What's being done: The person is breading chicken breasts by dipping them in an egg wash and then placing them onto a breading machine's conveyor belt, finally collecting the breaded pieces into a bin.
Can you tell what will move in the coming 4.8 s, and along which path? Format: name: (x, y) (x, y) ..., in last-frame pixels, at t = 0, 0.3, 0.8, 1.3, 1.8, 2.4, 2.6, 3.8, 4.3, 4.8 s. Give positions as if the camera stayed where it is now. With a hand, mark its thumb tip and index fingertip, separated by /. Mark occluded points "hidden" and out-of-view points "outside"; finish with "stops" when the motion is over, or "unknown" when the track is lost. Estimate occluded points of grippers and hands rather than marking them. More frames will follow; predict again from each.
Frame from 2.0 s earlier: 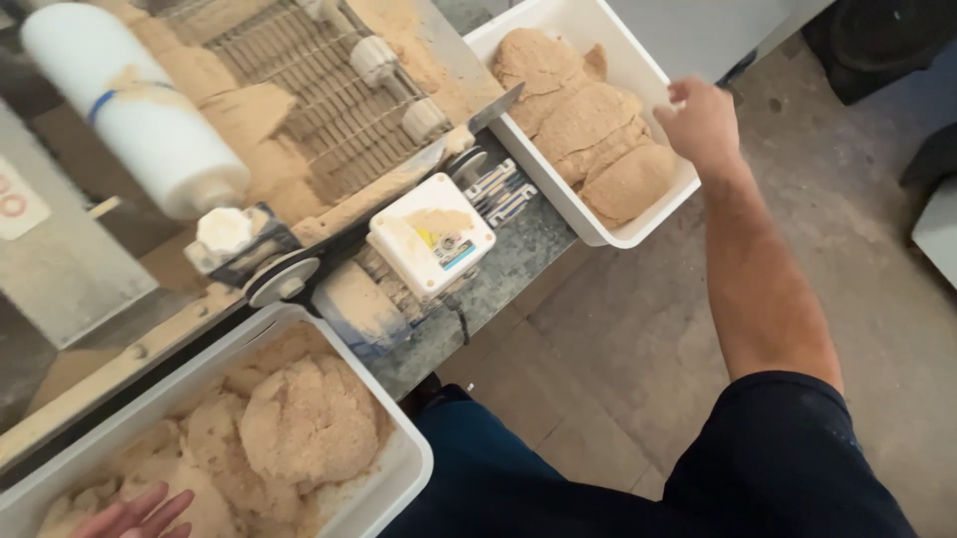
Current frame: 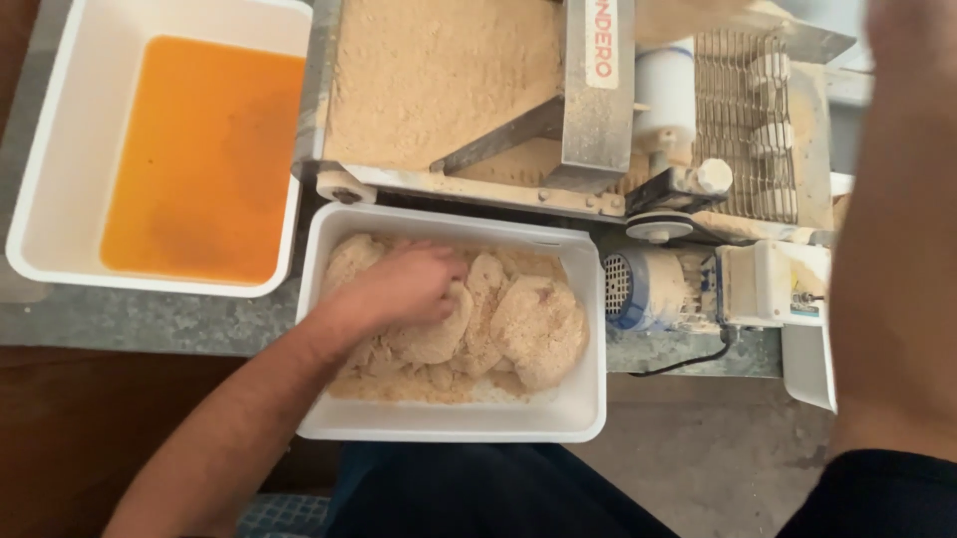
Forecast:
long chicken cutlet: hidden outside (193, 56) (193, 56) (193, 56) (193, 56) (193, 56) (193, 56) (864, 90) (848, 92)
small oval chicken cutlet: (434, 326) (412, 327) (95, 208) (158, 165) (148, 247) (221, 238) (225, 236) (495, 4) (569, 49) (569, 49)
left hand: (448, 304)/(460, 283) (424, 321)/(428, 313) (217, 196)/(214, 202) (236, 208)/(245, 212) (200, 215)/(201, 221) (199, 224)/(190, 221) (192, 230)/(191, 235) (357, 3)/outside (367, 68)/(359, 50) (353, 295)/(350, 278)

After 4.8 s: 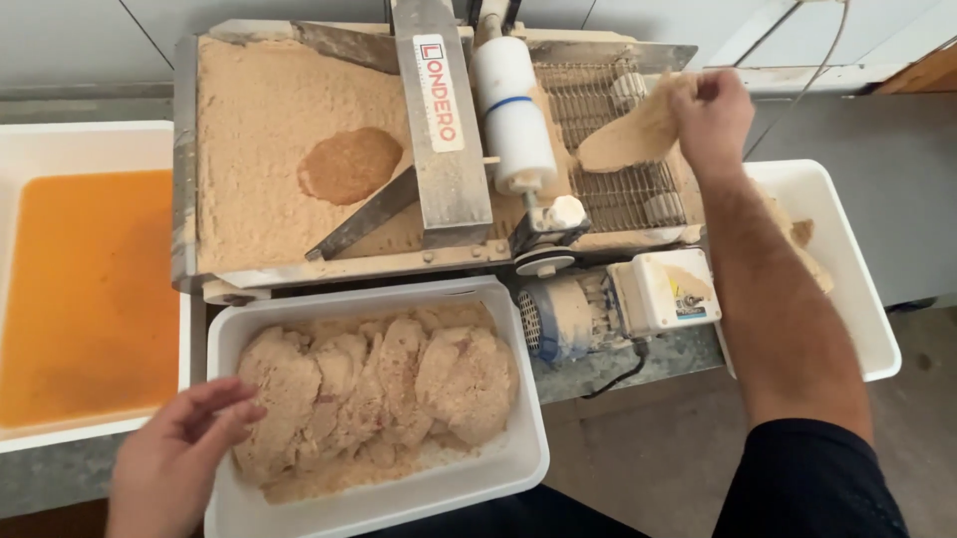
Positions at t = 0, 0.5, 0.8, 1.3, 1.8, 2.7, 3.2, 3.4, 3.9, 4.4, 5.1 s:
long chicken cutlet: (636, 131) (581, 80) (767, 132) (861, 323) (783, 278) hidden hidden hidden hidden hidden hidden
small oval chicken cutlet: (350, 164) (350, 164) (350, 164) (350, 164) (350, 164) (350, 164) (585, 178) (609, 172) (645, 153) (532, 99) (276, 167)
wide chicken cutlet: (468, 381) (468, 381) (468, 381) (468, 381) (468, 381) (468, 381) (480, 382) (481, 382) (490, 394) (348, 379) (105, 305)
left hand: (249, 409)/(247, 390) (283, 419)/(285, 401) (302, 407)/(303, 387) (349, 375)/(348, 358) (334, 390)/(328, 369) (301, 410)/(295, 391) (464, 368)/(450, 335) (466, 357)/(449, 320) (492, 380)/(489, 380) (307, 428)/(313, 403) (157, 328)/(176, 324)
right hand: (684, 85)/(690, 90) (607, 45)/(617, 45) (843, 102)/(883, 98) (900, 310)/(918, 314) (877, 336)/(887, 332) (636, 147)/(652, 145) (647, 157)/(660, 163) (658, 151)/(672, 157) (682, 116)/(700, 96) (568, 51)/(578, 14) (291, 145)/(294, 114)

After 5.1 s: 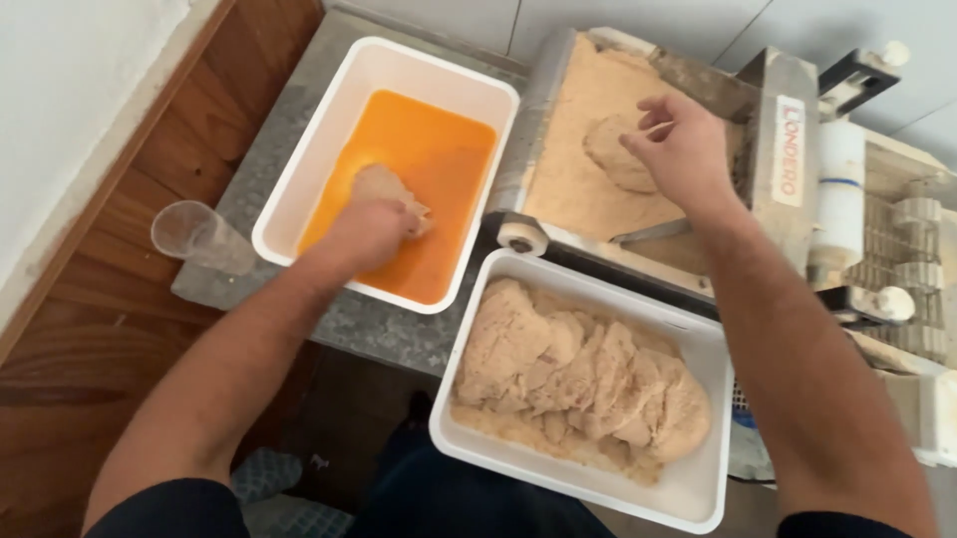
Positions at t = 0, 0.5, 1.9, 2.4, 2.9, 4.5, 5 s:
small oval chicken cutlet: (622, 151) (654, 163) (654, 163) (654, 163) (654, 163) outside outside
wide chicken cutlet: (389, 199) (387, 219) (409, 168) (430, 158) (434, 143) (883, 262) (883, 262)
left hand: (417, 233)/(422, 236) (363, 182)/(358, 172) (384, 177)/(376, 173) (356, 119)/(354, 118) (336, 100)/(339, 93) (483, 318)/(480, 309) (422, 330)/(438, 313)
right hand: (624, 137)/(638, 113) (707, 223)/(718, 200) unknown

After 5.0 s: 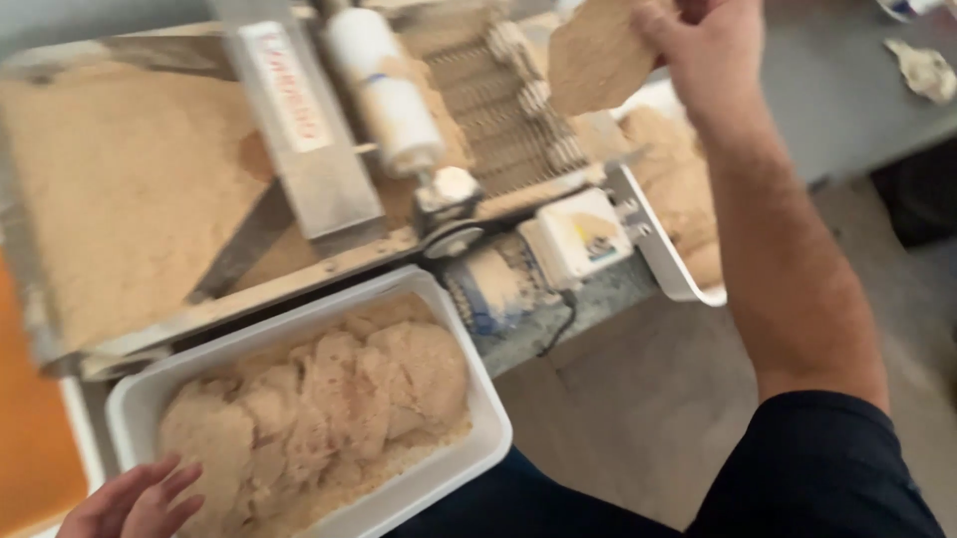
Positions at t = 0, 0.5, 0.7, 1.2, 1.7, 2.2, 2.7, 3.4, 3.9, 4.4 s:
small oval chicken cutlet: (598, 57) (740, 191) (726, 211) (684, 189) hidden hidden hidden hidden hidden hidden
wide chicken cutlet: (257, 154) (257, 154) (257, 154) (257, 154) (257, 154) (498, 106) (532, 89) (349, 10) (224, 149) (466, 101)
broad chicken cutlet: hidden hidden hidden hidden (209, 463) (209, 463) (209, 463) (209, 463) (209, 463) (231, 470)
left hand: (129, 512)/(142, 474) (167, 469)/(196, 420) (169, 464)/(196, 422) (211, 449)/(213, 440) outside/(126, 521) outside outside outside outside/(118, 531) (235, 434)/(267, 403)
right hand: (643, 18)/(663, 19) (770, 169)/(777, 172) (759, 201)/(762, 200) (689, 110)/(692, 101) (536, 101)/(553, 99) (531, 91)/(547, 96) (559, 59)/(572, 59) outside (99, 147)/(100, 145) (122, 213)/(117, 203)

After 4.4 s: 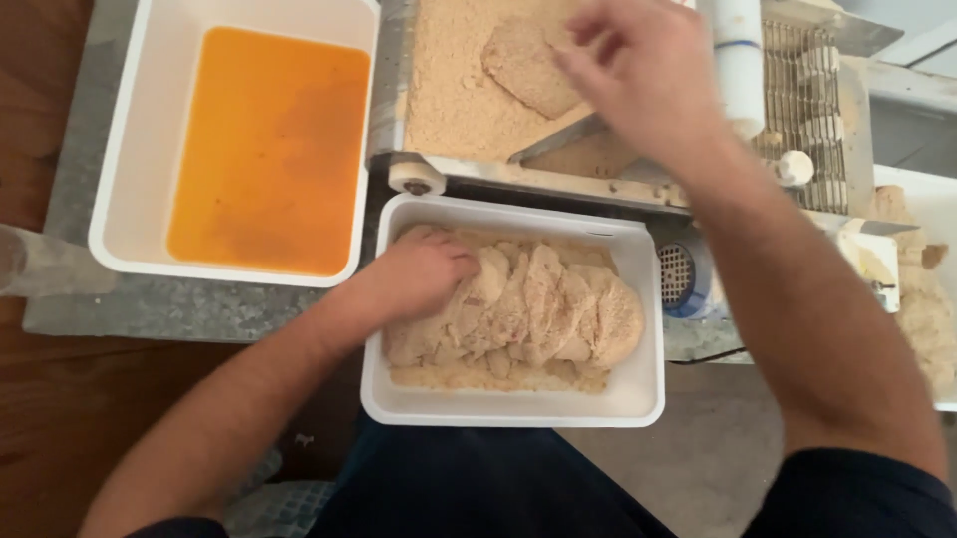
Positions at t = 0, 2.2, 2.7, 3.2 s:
broad chicken cutlet: (423, 306) (293, 214) (248, 164) (296, 174)
left hand: (447, 279)/(476, 270) (267, 174)/(268, 168) (216, 151)/(219, 148) (303, 212)/(311, 214)
right hand: (565, 53)/(562, 43) (806, 171)/(803, 185) unknown

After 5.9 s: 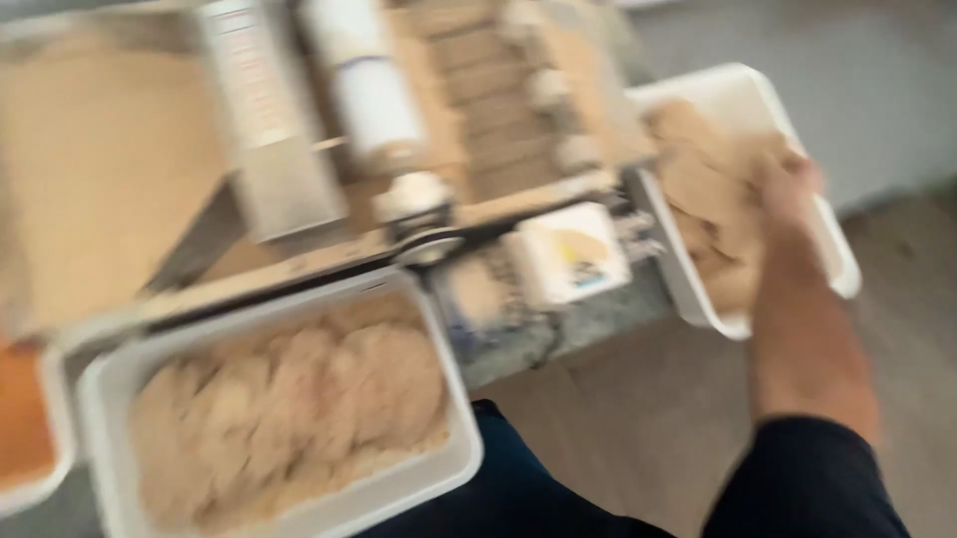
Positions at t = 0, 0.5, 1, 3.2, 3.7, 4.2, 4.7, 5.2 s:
broad chicken cutlet: hidden outside (173, 162) hidden (480, 96) (480, 96) (495, 97) (562, 82)
left hand: outside outside (6, 159)/(5, 158) outside outside (18, 411)/(9, 409) outside outside
right hand: (762, 160)/(778, 157) (548, 105)/(573, 74) (536, 105)/(562, 90) unknown

